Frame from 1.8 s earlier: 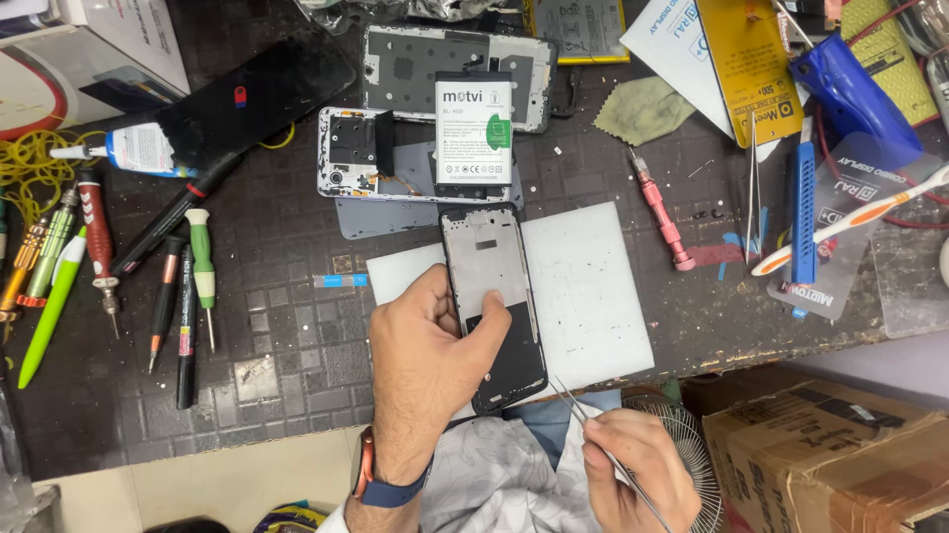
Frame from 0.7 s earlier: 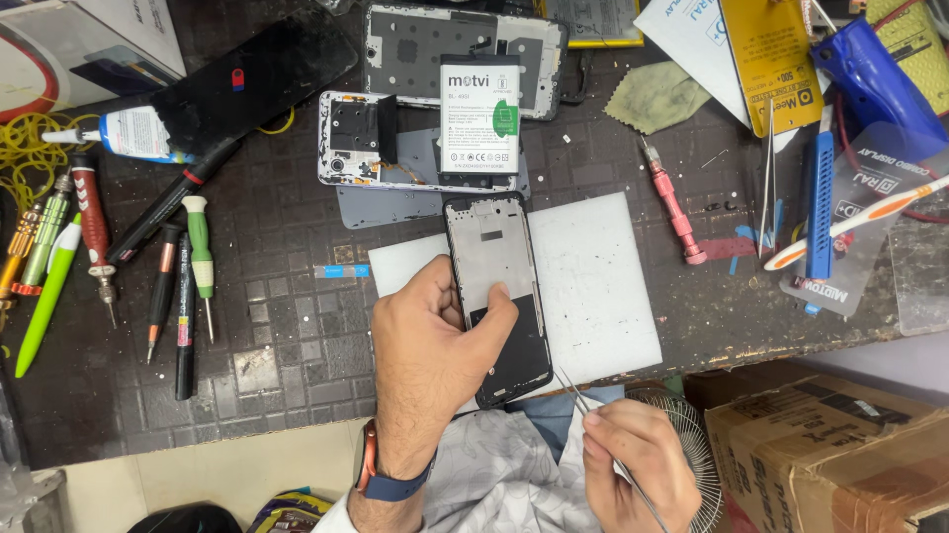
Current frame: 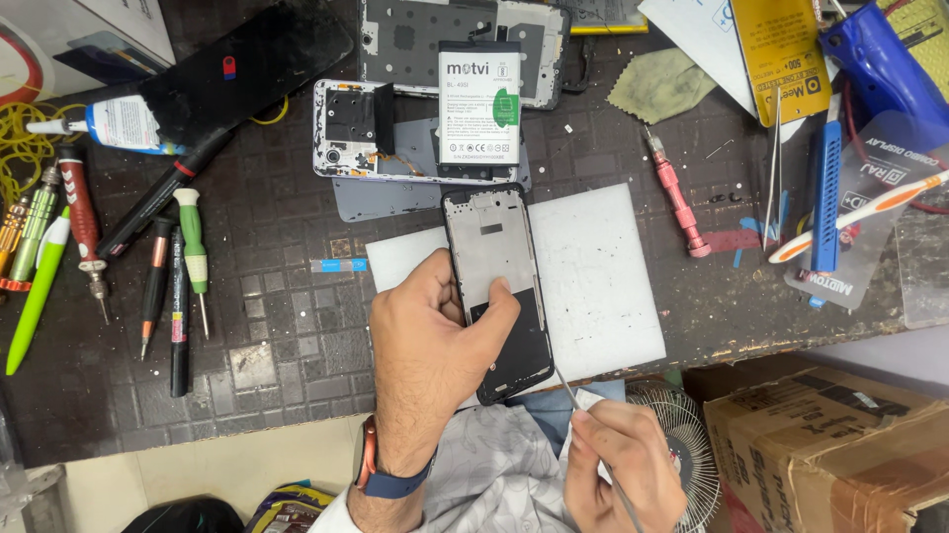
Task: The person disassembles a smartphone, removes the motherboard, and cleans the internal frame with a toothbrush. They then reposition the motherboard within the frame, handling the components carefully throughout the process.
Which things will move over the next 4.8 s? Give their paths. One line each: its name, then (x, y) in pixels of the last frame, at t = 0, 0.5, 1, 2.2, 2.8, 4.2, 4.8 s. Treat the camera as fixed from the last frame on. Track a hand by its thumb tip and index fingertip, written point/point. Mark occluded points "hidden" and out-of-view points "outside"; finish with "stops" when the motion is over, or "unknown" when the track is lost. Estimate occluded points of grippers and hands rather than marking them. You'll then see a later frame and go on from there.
metal tweezers: (603, 456) (601, 456) (612, 462) (601, 457) (591, 459) (567, 271) (603, 443)
right hand: (579, 419)/(582, 410) (576, 418)/(581, 413) (582, 415)/(592, 417) (577, 414)/(588, 418) (571, 419)/(582, 426) (541, 251)/(544, 232) (572, 407)/(576, 385)

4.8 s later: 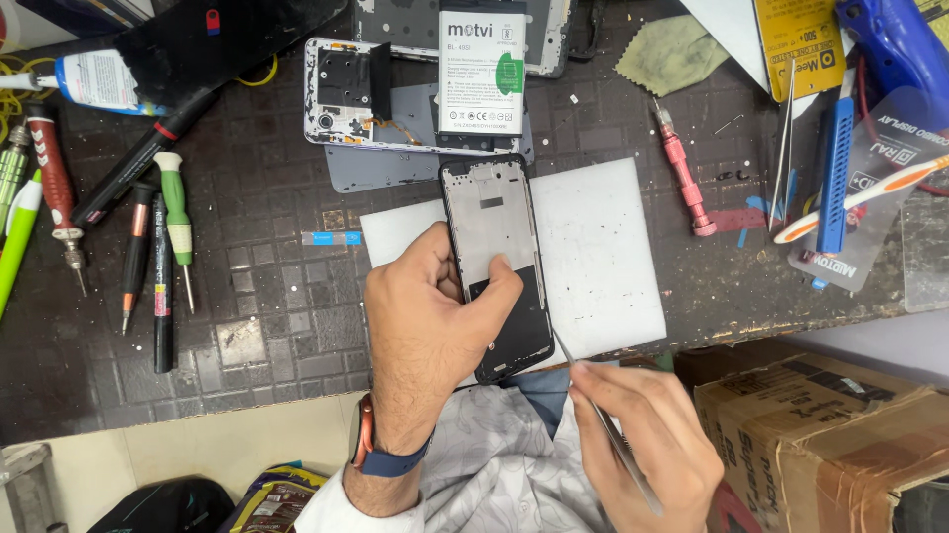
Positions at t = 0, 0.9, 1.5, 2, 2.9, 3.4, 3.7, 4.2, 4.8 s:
black and silver phone frame: (497, 268) (497, 270) (497, 268) (498, 270) (480, 229) stops
metal tweezers: (609, 426) (583, 287) (612, 372) (625, 420) (686, 332) (657, 309) (659, 308) (657, 307) (649, 310)
left hand: (503, 259)/(473, 277) (503, 256)/(478, 263) (500, 259)/(479, 265) (503, 262)/(475, 277) (496, 254)/(448, 204) (492, 248)/(442, 194) (495, 249)/(445, 195) (495, 251)/(445, 197) (496, 253)/(449, 202)
right hand: (577, 390)/(584, 368) (552, 257)/(556, 236) (579, 348)/(581, 319) (581, 387)/(587, 362) (647, 325)/(641, 307) (607, 313)/(629, 296) (610, 312)/(630, 296) (608, 309)/(625, 295) (603, 314)/(617, 300)

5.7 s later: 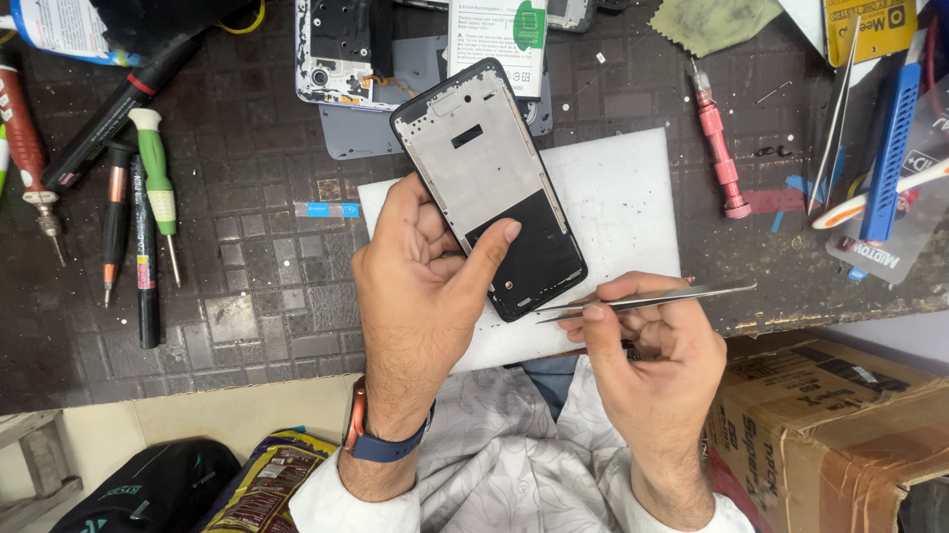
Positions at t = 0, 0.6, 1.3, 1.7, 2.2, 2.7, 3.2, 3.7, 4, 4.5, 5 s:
metal tweezers: (647, 301) (629, 306) (632, 305) (624, 305) (625, 298) (623, 303) (601, 303) (593, 273) (593, 265) (581, 262) (587, 280)
right hand: (595, 304)/(610, 290) (574, 309)/(582, 306) (577, 307)/(582, 301) (571, 307)/(565, 305) (574, 301)/(567, 295) (566, 305)/(561, 301) (543, 313)/(544, 298) (540, 297)/(535, 279) (538, 284)/(533, 270) (532, 291)/(526, 282) (526, 296)/(523, 281)

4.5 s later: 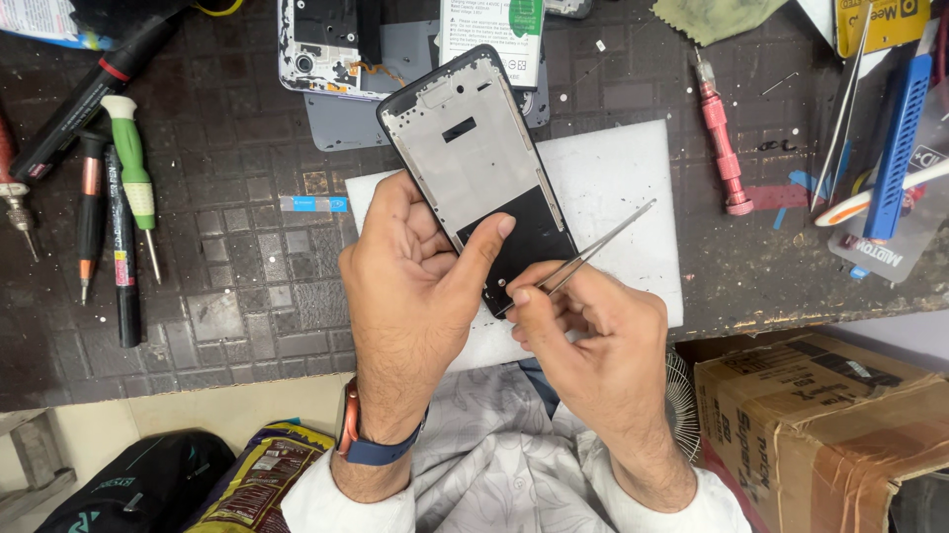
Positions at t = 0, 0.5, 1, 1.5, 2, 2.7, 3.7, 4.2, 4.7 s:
black and silver phone frame: (480, 181) (477, 182) (474, 189) (471, 194) (470, 192) (500, 217) (496, 217) (494, 220) (524, 263)
metal tweezers: (578, 259) (585, 277) (663, 334) (673, 357) (648, 355) (798, 186) (795, 141) stops
orange and white toothbrush: (915, 178) (915, 178) (915, 178) (915, 178) (915, 178) (915, 178) outside outside (672, 376)
blue utility knife: (900, 142) (900, 142) (900, 142) (900, 142) (900, 142) (900, 142) (844, 234) (862, 234) (862, 234)
left hand: (495, 216)/(454, 175) (493, 217)/(449, 177) (494, 222)/(453, 184) (491, 223)/(453, 187) (488, 220)/(450, 187) (492, 215)/(480, 198) (489, 210)/(476, 193) (485, 213)/(473, 193) (509, 241)/(500, 172)
right hand: (527, 291)/(520, 282) (521, 297)/(517, 281) (575, 320)/(563, 306) (605, 308)/(625, 301) (594, 301)/(607, 302) (795, 209)/(838, 178) outside outside (644, 392)/(610, 356)

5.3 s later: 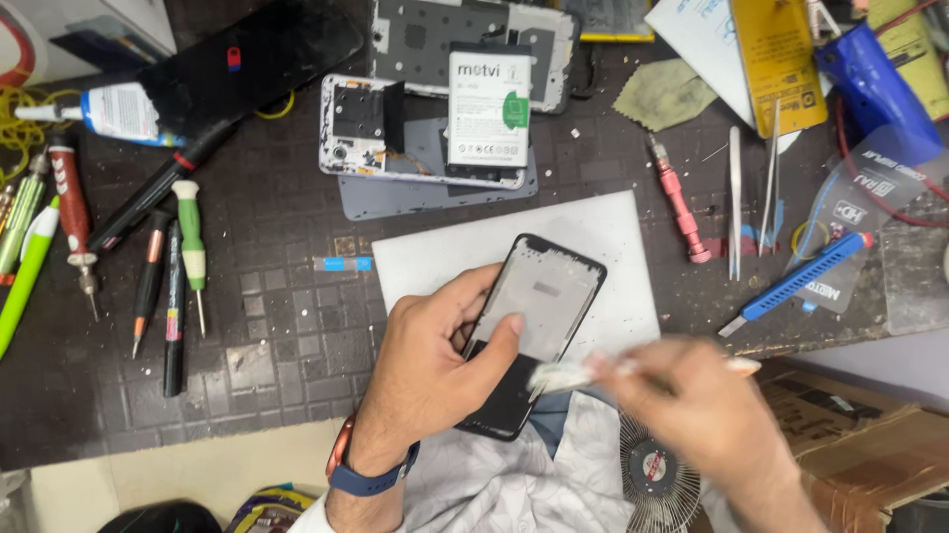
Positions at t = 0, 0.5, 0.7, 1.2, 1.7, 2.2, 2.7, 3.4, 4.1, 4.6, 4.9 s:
black and silver phone frame: (528, 336) (528, 336) (528, 337) (524, 328) (528, 317) (538, 322) (553, 342) (574, 347) (553, 324) stops
orange and white toothbrush: (642, 372) (700, 299) (690, 331) (667, 318) (695, 291) (741, 389) (695, 407) (723, 355) (711, 375) (613, 444) (680, 392)
left hand: (517, 320)/(514, 267) (518, 322)/(515, 272) (517, 320)/(511, 270) (519, 313)/(509, 261) (520, 296)/(508, 253) (494, 287)/(505, 265) (513, 313)/(510, 309) (534, 336)/(506, 265) (540, 334)/(514, 279) stops
right hand: (627, 366)/(629, 344) (662, 311)/(661, 287) (646, 327)/(644, 317) (646, 324)/(624, 293) (669, 310)/(662, 263) (685, 380)/(695, 343) (564, 419)/(630, 315) (632, 362)/(631, 281) (675, 391)/(688, 350) (597, 452)/(584, 414) (656, 421)/(657, 382)

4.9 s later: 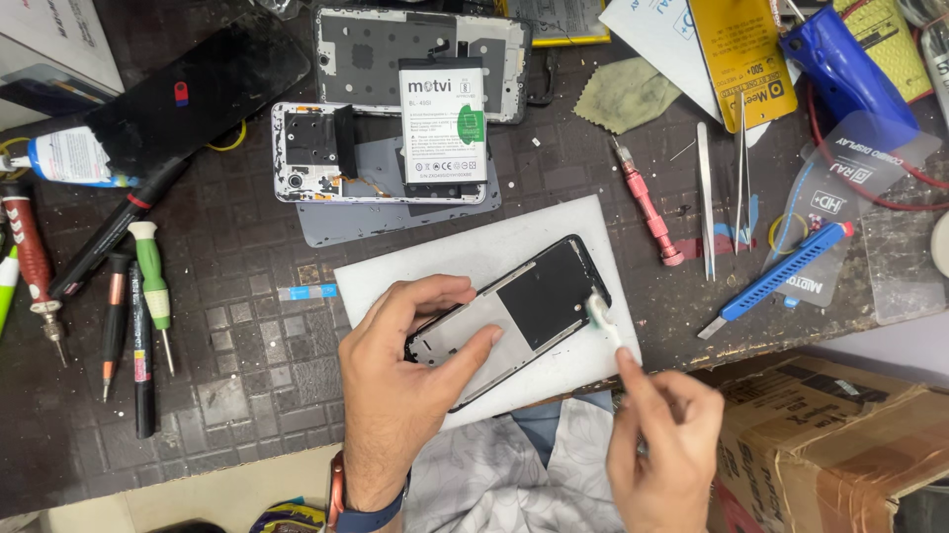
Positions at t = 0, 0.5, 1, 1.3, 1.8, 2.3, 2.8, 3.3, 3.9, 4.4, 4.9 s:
black and silver phone frame: (507, 320) (507, 322) (506, 323) (505, 322) (522, 341) (520, 322) (464, 290) (468, 287) (468, 285) (471, 281) (475, 288)
orange and white toothbrush: (633, 378) (630, 382) (616, 393) (527, 479) (607, 388) (612, 396) (602, 413) (600, 420) (599, 421) (589, 426) (602, 426)
left hand: (490, 330)/(460, 281) (492, 330)/(462, 282) (492, 330)/(462, 283) (489, 328)/(459, 281) (499, 335)/(474, 271) (490, 334)/(474, 304) (475, 323)/(435, 283) (472, 307)/(431, 274) (472, 307)/(437, 276) (473, 304)/(435, 274) (471, 299)/(438, 265)
right hand: (629, 410)/(624, 369) (630, 416)/(622, 373) (614, 431)/(603, 386) (537, 493)/(497, 469) (610, 406)/(607, 358) (614, 410)/(616, 371) (602, 434)/(596, 397) (594, 445)/(586, 407) (602, 446)/(583, 401) (600, 447)/(588, 401) (558, 402)/(571, 372)

